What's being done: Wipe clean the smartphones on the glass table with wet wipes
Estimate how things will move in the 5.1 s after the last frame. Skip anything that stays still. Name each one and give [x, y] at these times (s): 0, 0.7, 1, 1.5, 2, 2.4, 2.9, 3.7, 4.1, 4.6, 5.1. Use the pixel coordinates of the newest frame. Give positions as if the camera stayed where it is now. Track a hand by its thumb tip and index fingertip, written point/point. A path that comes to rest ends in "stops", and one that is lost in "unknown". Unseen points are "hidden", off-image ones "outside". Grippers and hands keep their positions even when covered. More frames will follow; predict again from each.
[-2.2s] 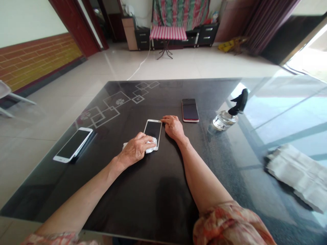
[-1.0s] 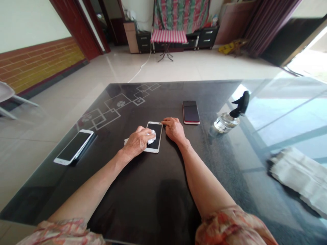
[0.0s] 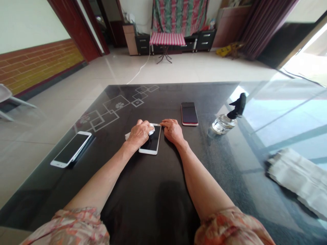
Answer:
white wet wipe: [151, 130] [153, 128] [159, 130] [152, 139] [149, 130] [146, 146] [147, 148] [145, 148] [143, 150] [148, 151] [150, 150]
left hand: [149, 129]/[154, 132] [151, 129]/[156, 131] [156, 129]/[159, 132] [149, 138]/[155, 138] [144, 130]/[151, 132] [142, 146]/[149, 146] [143, 148]/[150, 149] [141, 148]/[149, 148] [141, 148]/[149, 150] [145, 149]/[153, 151] [146, 149]/[154, 151]

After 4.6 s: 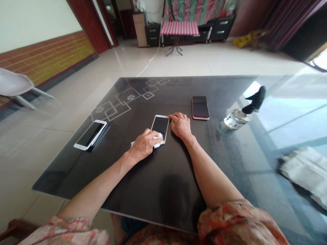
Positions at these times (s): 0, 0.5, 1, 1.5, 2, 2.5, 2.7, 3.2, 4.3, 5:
white wet wipe: [158, 141] [161, 141] [160, 140] [165, 122] [166, 121] [162, 120] [159, 119] [160, 118] [163, 121] [163, 121]
left hand: [156, 139]/[163, 142] [157, 139]/[164, 142] [158, 136]/[165, 140] [162, 121]/[167, 124] [164, 121]/[168, 123] [159, 119]/[164, 122] [157, 119]/[160, 123] [158, 119]/[162, 122] [160, 120]/[166, 123] [160, 120]/[165, 124]

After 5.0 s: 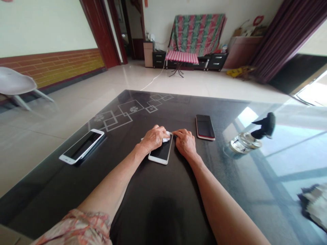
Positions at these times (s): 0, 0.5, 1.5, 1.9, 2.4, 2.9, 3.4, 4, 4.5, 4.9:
white wet wipe: [166, 137] [166, 137] [163, 135] [161, 147] [161, 137] [156, 153] [158, 143] [167, 137] [167, 140] [165, 149]
left hand: [163, 135]/[168, 140] [163, 135]/[168, 141] [159, 133]/[166, 138] [157, 145]/[164, 151] [158, 134]/[164, 140] [152, 152]/[160, 156] [156, 141]/[162, 146] [166, 135]/[170, 140] [166, 138]/[169, 143] [166, 146]/[170, 150]

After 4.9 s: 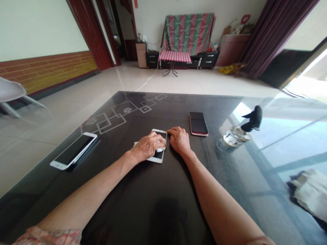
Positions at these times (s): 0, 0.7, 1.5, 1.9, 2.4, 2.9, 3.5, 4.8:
white wet wipe: [160, 148] [161, 141] [158, 155] [155, 160] [155, 157] [146, 148] [150, 147] [153, 144]
left hand: [161, 145]/[164, 148] [161, 138]/[165, 142] [156, 152]/[163, 155] [152, 155]/[161, 163] [151, 153]/[160, 160] [143, 145]/[151, 151] [146, 145]/[155, 151] [150, 141]/[156, 146]

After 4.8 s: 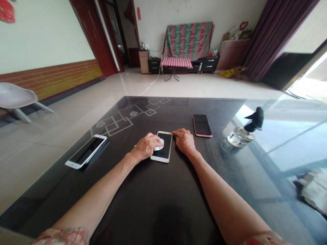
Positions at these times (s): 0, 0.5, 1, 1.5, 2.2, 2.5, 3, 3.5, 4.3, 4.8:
white wet wipe: [159, 145] [166, 137] [164, 135] [165, 134] [167, 136] [161, 133] [162, 133] [154, 147] [154, 152] [161, 156]
left hand: [156, 142]/[162, 147] [163, 134]/[170, 139] [162, 134]/[167, 137] [162, 133]/[168, 136] [165, 134]/[169, 138] [160, 133]/[163, 137] [159, 132]/[162, 136] [151, 144]/[158, 147] [151, 150]/[158, 153] [158, 154]/[165, 159]

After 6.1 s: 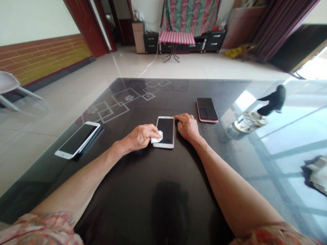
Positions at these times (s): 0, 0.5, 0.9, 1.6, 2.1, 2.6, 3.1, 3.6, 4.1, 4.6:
white wet wipe: [157, 137] [159, 140] [163, 141] [168, 126] [167, 132] [171, 127] [170, 128] [170, 130] [169, 131] [167, 145]
left hand: [149, 135]/[161, 139] [156, 137]/[163, 144] [157, 137]/[166, 144] [166, 125]/[171, 128] [168, 129]/[173, 133] [170, 123]/[175, 128] [168, 125]/[175, 130] [170, 127]/[175, 131] [170, 128]/[174, 132] [166, 144]/[173, 148]

